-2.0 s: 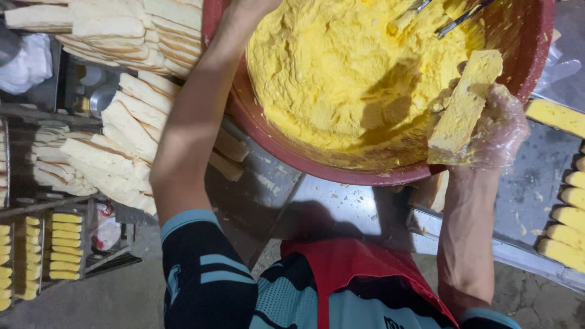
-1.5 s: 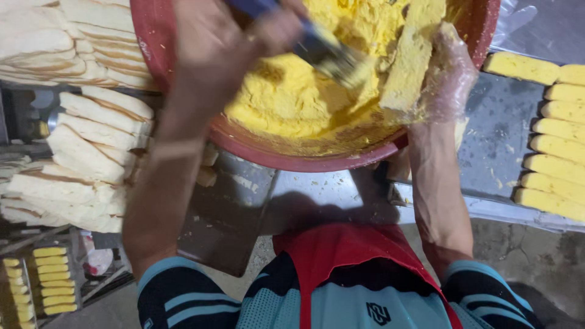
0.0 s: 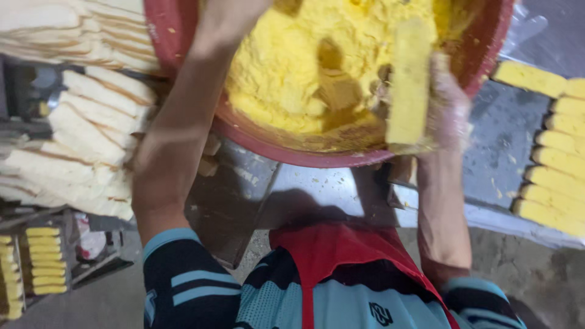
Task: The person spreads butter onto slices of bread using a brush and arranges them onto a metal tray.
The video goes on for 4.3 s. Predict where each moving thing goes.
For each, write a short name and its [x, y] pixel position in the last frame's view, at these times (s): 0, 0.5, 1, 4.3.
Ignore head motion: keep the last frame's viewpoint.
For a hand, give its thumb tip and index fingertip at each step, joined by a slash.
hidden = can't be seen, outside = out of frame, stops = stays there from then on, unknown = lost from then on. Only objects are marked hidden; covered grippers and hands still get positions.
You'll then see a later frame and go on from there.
blue-handled brush: hidden hidden [353, 4] [398, 3]
long bread slice: [409, 82] [443, 74] [410, 71] [420, 66]
right hand: [437, 49]/[398, 54] [465, 67]/[456, 47] [446, 43]/[413, 28] [438, 59]/[426, 27]

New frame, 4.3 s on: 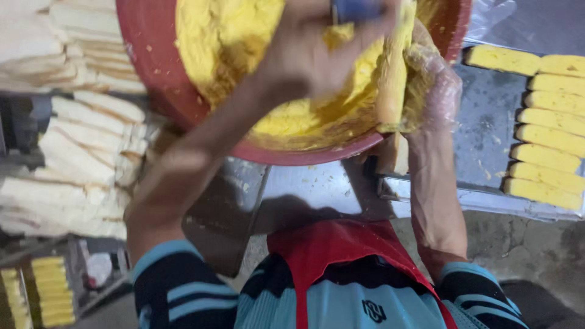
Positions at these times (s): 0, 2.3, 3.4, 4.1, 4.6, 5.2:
blue-handled brush: [355, 9] [367, 38] [470, 153] [455, 80] [445, 35] [429, 45]
long bread slice: [395, 64] hidden [480, 74] [479, 84] [467, 74] [451, 63]
left hand: [386, 72]/[393, 55] [394, 43]/[389, 29] [481, 109]/[502, 104] unknown

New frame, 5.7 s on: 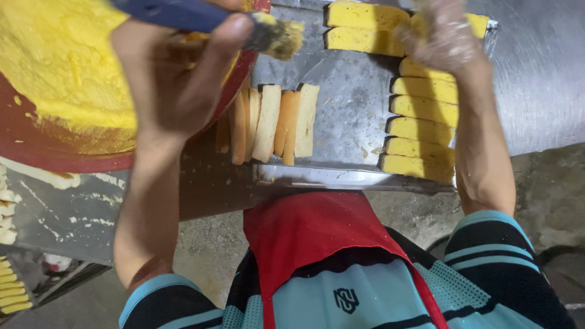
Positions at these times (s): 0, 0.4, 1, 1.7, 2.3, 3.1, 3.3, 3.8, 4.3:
blue-handled brush: [210, 20] [161, 37] [263, 75] [348, 106] [297, 6] [250, 26] [243, 37] [197, 59] [72, 123]
long bread slice: [366, 40] [354, 40] [303, 47] [355, 40] [363, 50] [357, 44] [383, 48] [368, 36] [351, 42]
long bread slice: [306, 120] [306, 120] [306, 120] [306, 120] [306, 120] [306, 120] [306, 120] [306, 120] [322, 110]
left hand: [231, 22]/[236, 21] [194, 36]/[191, 33] [168, 22]/[170, 27] [351, 79]/[372, 78] outside/[334, 1] [277, 31]/[271, 48] [277, 38]/[274, 35] [233, 59]/[221, 52] [81, 130]/[61, 114]
right hand: [407, 36]/[410, 10] [369, 59]/[374, 24] [391, 16]/[367, 10] [390, 24]/[363, 18] [400, 28]/[361, 23] [351, 57]/[358, 15] [337, 72]/[316, 41] [365, 55]/[353, 26] [320, 131]/[304, 127]

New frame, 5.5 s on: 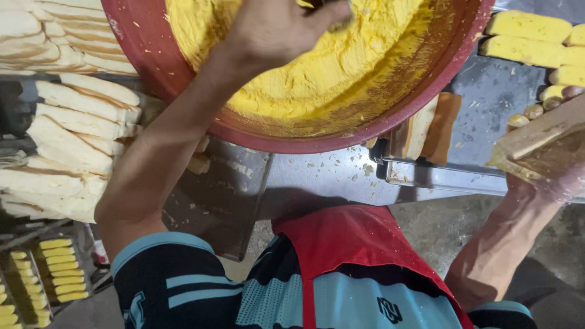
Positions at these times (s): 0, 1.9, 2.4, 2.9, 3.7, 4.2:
blue-handled brush: [331, 9] hidden [417, 97] [334, 19] [340, 39] hidden
long bread slice: [544, 133] [418, 80] [435, 35] [506, 69] [472, 63] [427, 71]
right hand: outside/[566, 115] [456, 48]/[422, 41] [455, 50]/[432, 38] [558, 56]/[515, 37] [533, 32]/[488, 21] [482, 37]/[456, 22]

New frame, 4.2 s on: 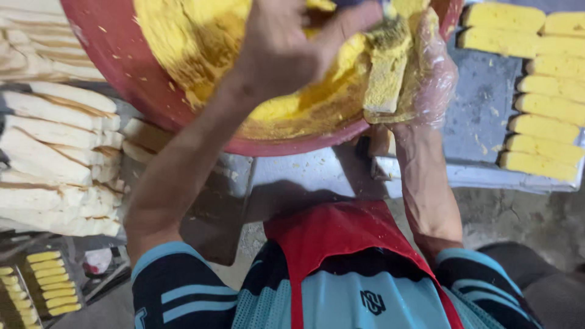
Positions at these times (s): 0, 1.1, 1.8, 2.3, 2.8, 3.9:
blue-handled brush: hidden [350, 12] [352, 74] [290, 42] [299, 90] outside
long bread slice: [390, 59] [380, 56] [380, 48] [489, 79] [488, 94] [396, 48]
right hand: [440, 22]/[416, 10] [416, 30]/[389, 18] [413, 26]/[386, 15] [536, 68]/[499, 66] [545, 77]/[514, 72] [436, 11]/[403, 2]

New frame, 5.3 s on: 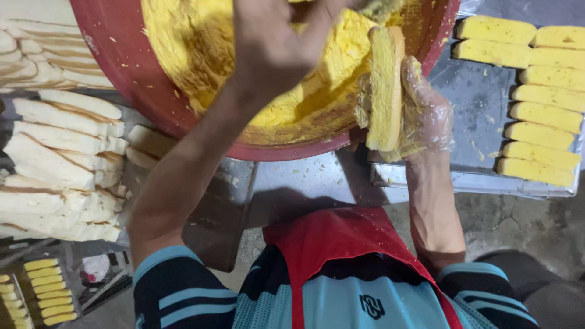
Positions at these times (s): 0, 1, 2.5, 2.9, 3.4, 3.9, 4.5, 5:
blue-handled brush: [366, 5] [280, 85] [347, 77] [311, 99] [310, 114] [291, 119] [190, 132] [165, 113]
long bread slice: [386, 89] [433, 75] [489, 93] [455, 89] [445, 73] hidden hidden hidden
long bread slice: hidden hidden [442, 92] [442, 92] [442, 92] [442, 92] [442, 92] [378, 98]
left hand: [354, 36]/[355, 17] [286, 98]/[278, 93] [371, 82]/[371, 74] [339, 101]/[336, 86] [333, 109]/[331, 101] [316, 113]/[313, 106] [219, 125]/[206, 114] [188, 105]/[180, 100]
right hand: [417, 62]/[388, 56] [517, 44]/[462, 35] [506, 81]/[499, 69] [511, 102]/[533, 72] [451, 88]/[449, 64] [461, 72]/[494, 16] [378, 106]/[401, 78] [383, 118]/[385, 96]

